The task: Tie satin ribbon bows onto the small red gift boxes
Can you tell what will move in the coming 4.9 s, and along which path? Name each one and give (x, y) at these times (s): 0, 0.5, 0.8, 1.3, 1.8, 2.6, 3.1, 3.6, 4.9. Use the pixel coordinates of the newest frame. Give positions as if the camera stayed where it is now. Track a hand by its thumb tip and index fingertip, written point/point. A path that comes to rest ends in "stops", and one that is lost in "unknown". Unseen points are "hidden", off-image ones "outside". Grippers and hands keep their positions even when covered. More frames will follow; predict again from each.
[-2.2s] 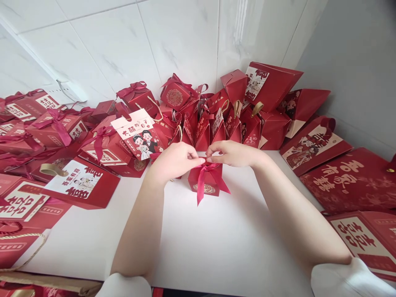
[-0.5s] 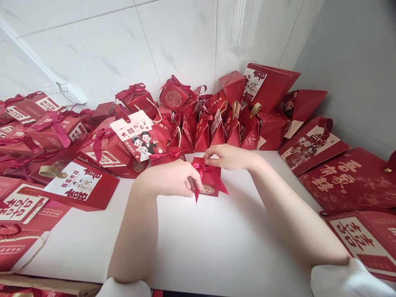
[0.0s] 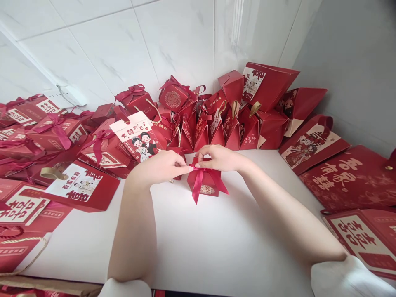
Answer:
small red gift box with gold emblem and satin bow: (205, 178) (204, 177) (205, 177) (202, 178) (200, 178) (200, 179) (205, 180) (207, 179) (210, 164)
left hand: (193, 169)/(183, 178) (199, 167)/(193, 164) (199, 163)/(190, 165) (195, 165)/(187, 167) (195, 159)/(202, 156) (203, 164)/(191, 173) (205, 162)/(199, 166) (209, 170)/(207, 170) (210, 181)/(212, 144)
right hand: (195, 166)/(201, 166) (198, 161)/(201, 166) (198, 164)/(205, 167) (198, 164)/(202, 168) (207, 160)/(214, 164) (211, 168)/(221, 172) (210, 164)/(219, 168) (203, 154)/(210, 165) (216, 133)/(214, 137)

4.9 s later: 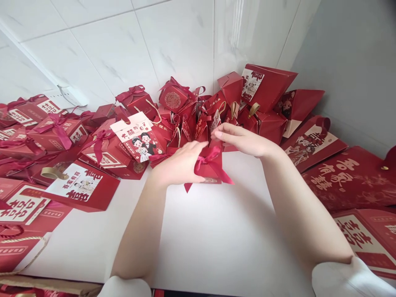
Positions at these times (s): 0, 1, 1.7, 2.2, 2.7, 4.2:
small red gift box with gold emblem and satin bow: (209, 164) (200, 134) (203, 152) (204, 165) (202, 167) (205, 173)
left hand: (209, 181)/(212, 144) (200, 132)/(189, 118) (197, 158)/(190, 130) (194, 172)/(195, 167) (201, 161)/(189, 168) (205, 161)/(205, 155)
right hand: (215, 134)/(214, 138) (214, 135)/(209, 111) (216, 155)/(204, 138) (213, 163)/(202, 153) (212, 164)/(202, 155) (215, 157)/(223, 159)

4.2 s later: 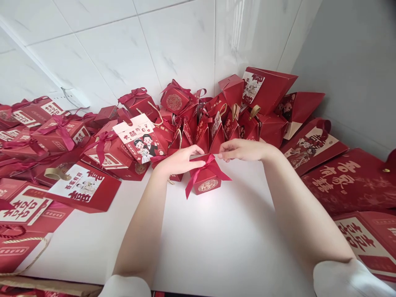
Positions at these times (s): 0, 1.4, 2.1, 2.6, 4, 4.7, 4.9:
left hand: (206, 162)/(206, 156) (203, 166)/(203, 167) (197, 158)/(197, 157) (203, 166)/(202, 165) (196, 162)/(196, 159) (197, 156)/(193, 166) (198, 160)/(188, 168)
right hand: (216, 158)/(224, 160) (219, 170)/(225, 168) (211, 154)/(213, 160) (188, 189)/(186, 184) (215, 149)/(212, 151) (204, 160)/(214, 163) (205, 158)/(215, 163)

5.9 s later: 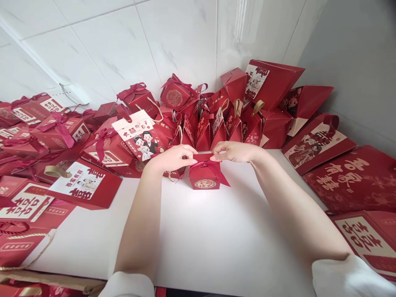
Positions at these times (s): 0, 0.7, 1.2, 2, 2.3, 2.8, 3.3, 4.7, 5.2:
small red gift box with gold emblem and satin bow: (205, 172) (205, 175) (204, 175) (200, 187) (200, 189) (199, 189) (203, 190) (201, 148) (220, 154)
left hand: (197, 161)/(184, 166) (195, 156)/(190, 165) (206, 159)/(204, 157) (202, 188)/(208, 165) (198, 178)/(202, 162) (202, 178)/(201, 179) (207, 183)/(204, 183) (205, 164)/(192, 113) (208, 163)/(201, 143)
right hand: (211, 160)/(221, 162) (209, 170)/(206, 174) (220, 176)/(217, 178) (220, 160)/(218, 157) (216, 169)/(214, 172) (220, 183)/(216, 185) (205, 171)/(205, 178) (221, 164)/(204, 130) (234, 149)/(220, 144)

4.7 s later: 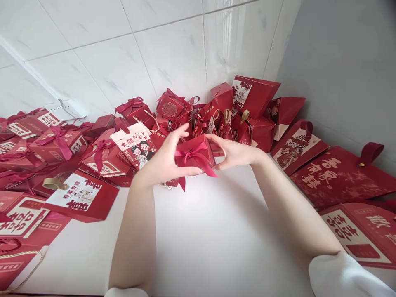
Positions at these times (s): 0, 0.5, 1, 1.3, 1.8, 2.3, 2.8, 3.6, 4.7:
small red gift box with gold emblem and satin bow: (196, 155) (214, 160) (206, 169) (207, 171) (209, 170) (207, 167) (206, 167) (205, 168) (208, 164)
left hand: (199, 170)/(186, 125) (203, 169)/(196, 151) (194, 170)/(197, 163) (195, 172)/(198, 163) (197, 174)/(196, 163) (195, 172)/(195, 158) (195, 172)/(196, 159) (193, 171)/(193, 160) (197, 179)/(196, 161)
right hand: (214, 170)/(197, 139) (226, 155)/(213, 152) (219, 164)/(211, 156) (220, 166)/(212, 158) (212, 173)/(213, 157) (213, 176)/(209, 159) (212, 178)/(210, 158) (208, 181)/(210, 159) (212, 174)/(212, 159)

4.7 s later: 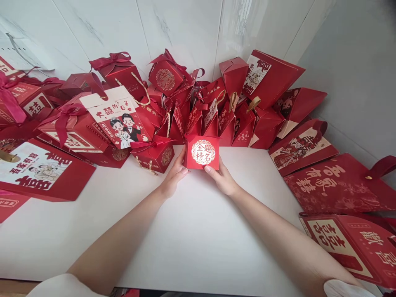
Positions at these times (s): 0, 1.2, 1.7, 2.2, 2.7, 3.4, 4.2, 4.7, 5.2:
small red gift box with gold emblem and satin bow: (202, 153) (198, 165) (200, 164) (197, 160) (197, 159) (197, 158) (204, 157) stops
right hand: (206, 166)/(207, 148) (209, 167)/(204, 148) (213, 159)/(206, 147) (210, 161)/(207, 146) (211, 159)/(207, 148) (211, 159)/(207, 148) (218, 155)/(208, 146) stops

